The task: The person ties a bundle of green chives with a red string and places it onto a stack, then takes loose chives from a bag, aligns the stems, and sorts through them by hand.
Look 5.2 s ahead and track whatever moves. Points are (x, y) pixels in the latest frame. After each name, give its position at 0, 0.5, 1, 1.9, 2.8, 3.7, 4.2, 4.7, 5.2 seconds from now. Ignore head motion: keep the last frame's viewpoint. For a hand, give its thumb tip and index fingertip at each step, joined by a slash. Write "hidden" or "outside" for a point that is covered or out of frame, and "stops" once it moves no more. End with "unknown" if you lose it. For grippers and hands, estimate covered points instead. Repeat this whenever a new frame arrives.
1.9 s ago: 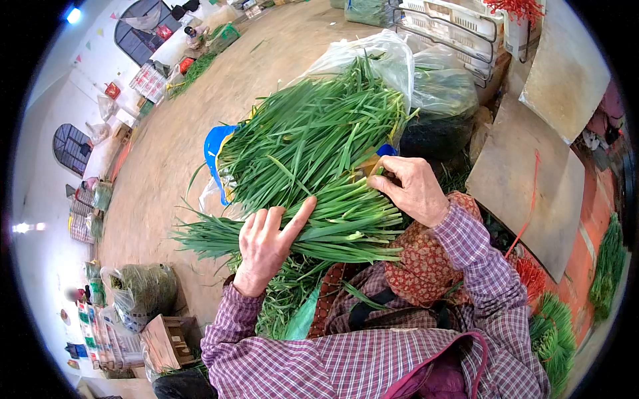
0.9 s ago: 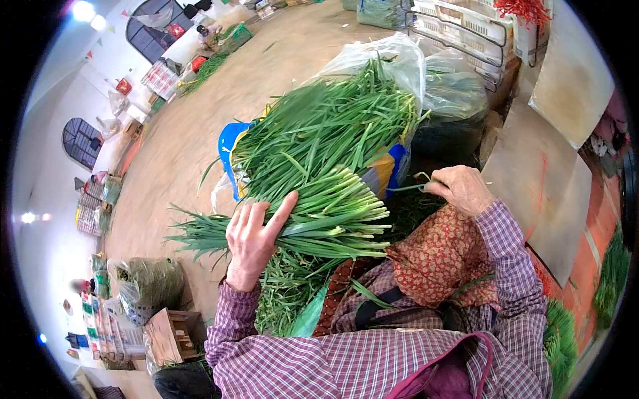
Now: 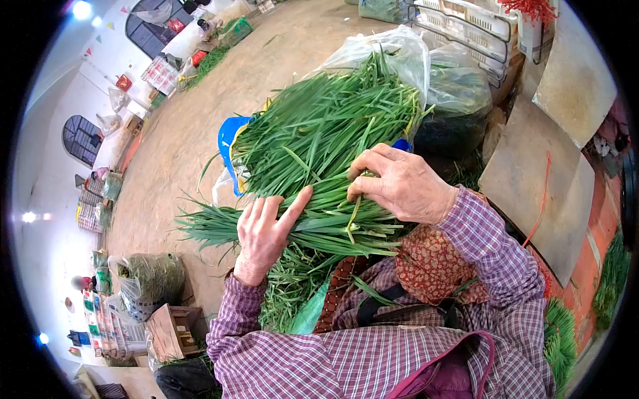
bunch of green chives: (305, 223) (313, 226) (311, 224) (302, 214) (324, 194) (312, 205) (317, 204) (312, 209) (299, 201)
left hand: (287, 214)/(310, 187) (295, 214)/(316, 189) (291, 213)/(312, 186) (289, 210)/(306, 183) (337, 225)/(353, 211) (323, 236)/(335, 211) (326, 234)/(334, 209) (316, 243)/(330, 230) (311, 225)/(319, 180)
right hand: (370, 197)/(362, 191) (368, 197)/(365, 190) (377, 192)/(365, 186) (450, 159)/(441, 151) (401, 177)/(400, 168) (453, 144)/(451, 128) (382, 185)/(383, 150) (467, 84)/(455, 87) (366, 274)/(360, 263)

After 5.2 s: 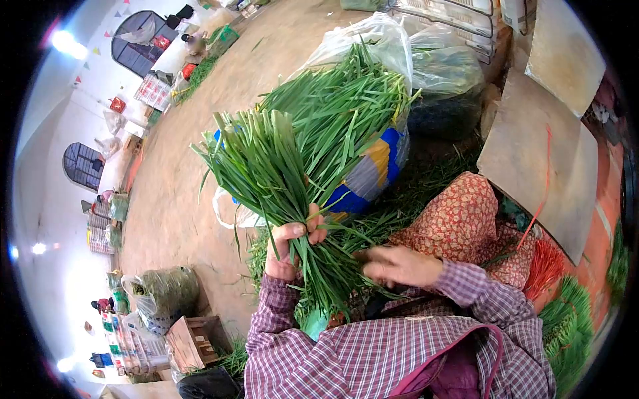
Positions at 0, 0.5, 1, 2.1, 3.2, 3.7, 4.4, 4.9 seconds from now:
bunch of green chives: (288, 204) (319, 210) (330, 209) (328, 215) (335, 217) (327, 212) (335, 216) (329, 212)
handful of green chive stalks: hidden (396, 192) (412, 153) (467, 122) (384, 171) (403, 236) (402, 145) (429, 152)
left hand: (300, 228)/(306, 182) (337, 238)/(347, 223) (352, 236)/(347, 216) (348, 245)/(348, 231) (355, 248)/(351, 224) (349, 238)/(346, 219) (353, 242)/(349, 221) (350, 238)/(344, 221)
right hand: (364, 271)/(360, 260) (443, 134)/(423, 143) (380, 159)/(387, 144) (535, 54)/(513, 48) (355, 177)/(355, 155) (375, 257)/(376, 251) (383, 135)/(378, 130) (393, 148)/(395, 142)

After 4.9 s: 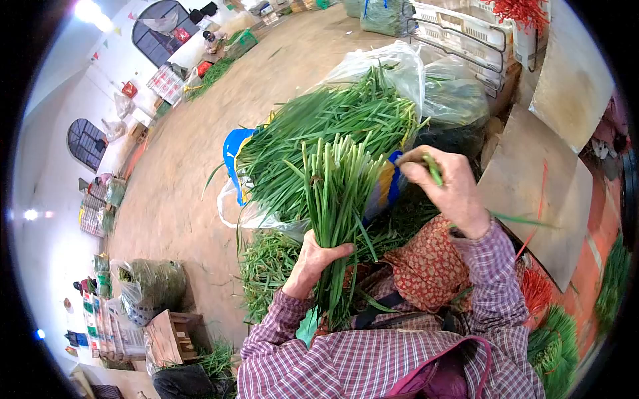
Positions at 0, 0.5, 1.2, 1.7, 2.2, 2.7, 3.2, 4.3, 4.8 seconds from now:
bunch of green chives: (335, 221) (341, 223) (339, 222) (347, 221) (320, 195) (334, 179) (318, 176) (317, 194) (326, 200)
handful of green chive stalks: (435, 174) (427, 152) (434, 187) (390, 165) (468, 183) (382, 157) (408, 232) (413, 194) (412, 211)
left hand: (353, 247)/(348, 231) (361, 252)/(355, 232) (358, 250)/(353, 228) (366, 250)/(360, 225) (336, 219)/(327, 192) (347, 200)/(324, 166) (339, 199)/(328, 175) (332, 204)/(329, 188) (344, 214)/(343, 199)
right hand: (405, 167)/(406, 163) (407, 139)/(395, 152) (435, 114)/(425, 114) (362, 178)/(366, 160) (464, 106)/(450, 106) (364, 163)/(376, 138) (376, 248)/(384, 233) (371, 211)/(383, 195) (370, 194)/(371, 192)

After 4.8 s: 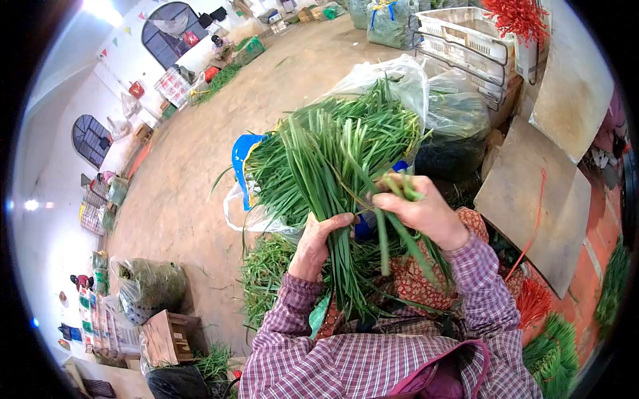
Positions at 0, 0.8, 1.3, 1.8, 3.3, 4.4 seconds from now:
bunch of green chives: (332, 204) (329, 203) (349, 208) (346, 209) (355, 217) (356, 220)
handful of green chive stalks: (414, 214) (512, 237) (382, 188) (434, 227) (401, 166) (388, 175)
left hand: (350, 217)/(349, 204) (346, 217)/(344, 209) (372, 230)/(366, 211) (360, 227)/(361, 218) (372, 241)/(368, 224) (376, 241)/(371, 223)
right hand: (376, 198)/(377, 197) (542, 181)/(520, 167) (365, 194)/(377, 183) (413, 180)/(402, 179) (381, 169)/(396, 166) (362, 182)/(369, 174)

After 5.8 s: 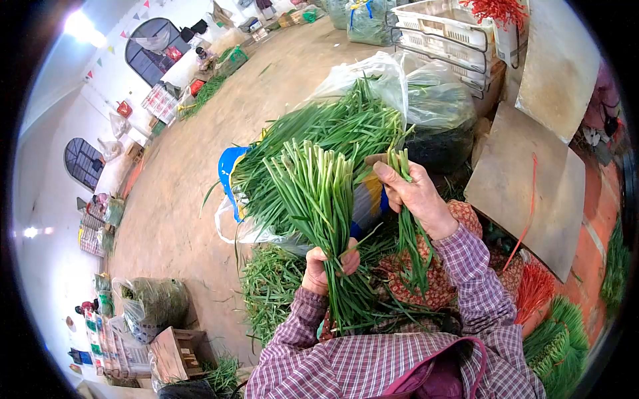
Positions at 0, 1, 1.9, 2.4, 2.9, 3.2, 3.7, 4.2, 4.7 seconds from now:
bunch of green chives: (329, 224) (429, 240) (389, 246) (359, 247) (376, 245) (384, 243) (379, 243) (288, 205) (319, 204)
handful of green chive stalks: (409, 224) hidden (422, 227) (432, 225) (406, 225) (413, 229) (409, 227) (458, 187) (388, 242)
left hand: (322, 250)/(342, 251) (416, 245)/(405, 188) (383, 201)/(381, 184) (344, 209)/(349, 178) (363, 206)/(362, 181) (370, 205)/(367, 180) (364, 193)/(368, 179) (253, 145)/(259, 142) (290, 131)/(297, 129)
right hand: (378, 167)/(369, 166) (433, 189)/(422, 176) (406, 182)/(403, 180) (402, 161)/(400, 151) (369, 178)/(368, 175) (364, 190)/(364, 180) (375, 171)/(373, 167) (455, 108)/(450, 98) (340, 187)/(349, 170)

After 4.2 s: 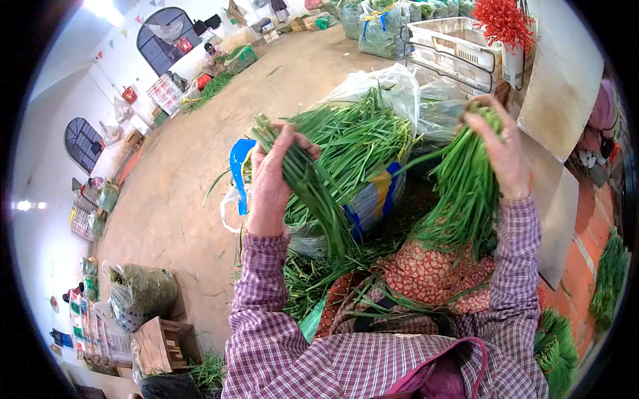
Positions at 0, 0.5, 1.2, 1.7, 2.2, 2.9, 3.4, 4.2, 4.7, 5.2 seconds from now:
bunch of green chives: (312, 190) (345, 189) (354, 191) (341, 204) (341, 190) (396, 216) (399, 219) (411, 216) (407, 250) (404, 251)
handful of green chive stalks: (467, 185) (409, 225) (407, 218) (437, 225) (401, 258) (422, 216) (423, 213) (425, 213) hidden hidden
left hand: (286, 129)/(290, 128) (327, 119)/(331, 119) (353, 136)/(353, 130) (335, 138)/(335, 137) (318, 121)/(330, 128) (394, 179)/(393, 166) (372, 156)/(381, 155) (380, 141)/(398, 132) (414, 225)/(403, 179) (414, 221)/(411, 188)
right hand: (469, 116)/(464, 108) (371, 172)/(376, 159) (370, 160)/(379, 158) (397, 172)/(399, 156) (355, 237)/(365, 229) (378, 159)/(376, 155) (389, 146)/(390, 145) (397, 152)/(386, 145) (382, 182)/(393, 158) (396, 213)/(401, 197)

